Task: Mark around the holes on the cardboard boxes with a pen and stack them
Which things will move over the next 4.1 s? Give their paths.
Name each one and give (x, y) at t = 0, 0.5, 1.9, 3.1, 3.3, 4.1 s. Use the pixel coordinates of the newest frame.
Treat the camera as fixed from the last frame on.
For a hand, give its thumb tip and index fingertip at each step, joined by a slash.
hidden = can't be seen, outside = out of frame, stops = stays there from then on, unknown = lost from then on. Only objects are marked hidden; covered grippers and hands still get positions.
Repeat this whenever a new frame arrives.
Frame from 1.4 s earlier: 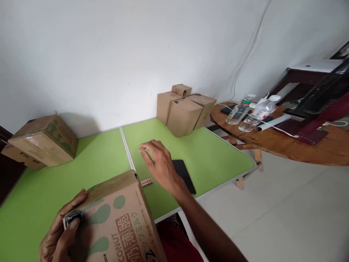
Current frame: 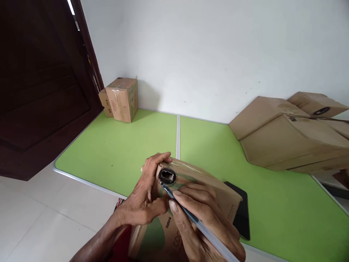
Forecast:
cardboard box with green coconut print: (183, 215) (182, 216) (180, 220) (172, 215) (181, 210) (160, 190)
black and clear pen: (199, 224) (206, 232) (325, 210) (214, 164) stops
black smartphone: (242, 210) (242, 210) (242, 210) (242, 210) (242, 210) (235, 204)
left hand: (168, 203)/(171, 156) (167, 204)/(173, 156) (167, 197)/(166, 160) (154, 182)/(145, 151) (161, 195)/(142, 149) (147, 180)/(141, 157)
right hand: (177, 198)/(172, 197) (177, 196)/(170, 196) (250, 162)/(247, 149) (205, 211)/(181, 202) (213, 216)/(192, 191) (228, 203)/(251, 217)

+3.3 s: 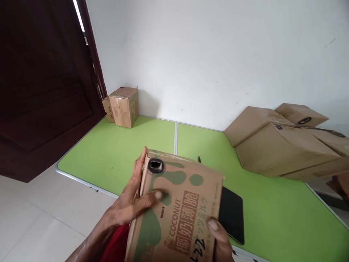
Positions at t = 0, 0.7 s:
cardboard box with green coconut print: (176, 207) (157, 189)
left hand: (156, 190)/(141, 151) (145, 177)/(140, 159)
right hand: (204, 213)/(187, 193) (223, 206)/(245, 222)

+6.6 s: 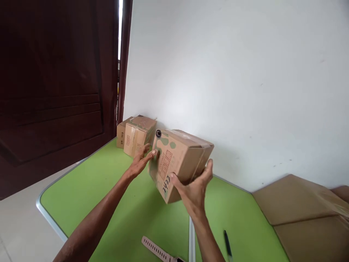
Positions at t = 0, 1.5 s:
cardboard box with green coconut print: (179, 164) (155, 142)
left hand: (156, 152)/(153, 146) (151, 163)/(141, 157)
right hand: (171, 172)/(208, 159) (158, 159)/(169, 153)

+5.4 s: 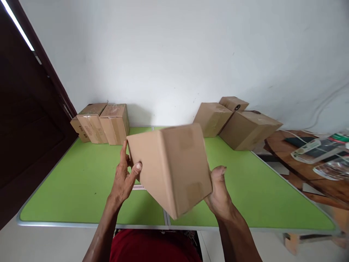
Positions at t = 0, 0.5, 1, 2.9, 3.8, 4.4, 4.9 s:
plain brown cardboard box with corner hole: (170, 167) (149, 148) (152, 153) (172, 158) (163, 190) (184, 178) (150, 194)
left hand: (138, 161)/(126, 142) (126, 172)/(135, 161) (122, 156)/(127, 149) unknown
right hand: (222, 165)/(178, 161) (185, 164)/(156, 156) (170, 184)/(156, 161) (194, 177)/(195, 155) (174, 189)/(174, 146) unknown

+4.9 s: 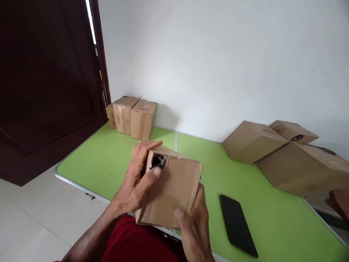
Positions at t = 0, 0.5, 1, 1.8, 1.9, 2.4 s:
plain brown cardboard box with corner hole: (170, 189) (178, 172) (185, 176) (191, 179) (191, 180) (172, 173)
left hand: (158, 166)/(159, 143) (169, 157)/(166, 137) (174, 155)/(173, 143) (171, 217)/(178, 148) (168, 209)/(181, 149) (163, 198)/(153, 142)
right hand: (181, 199)/(182, 173) (183, 164)/(187, 164) (178, 157)/(197, 163) (191, 161)/(204, 162) (188, 159)/(202, 160) (218, 170)/(210, 169)

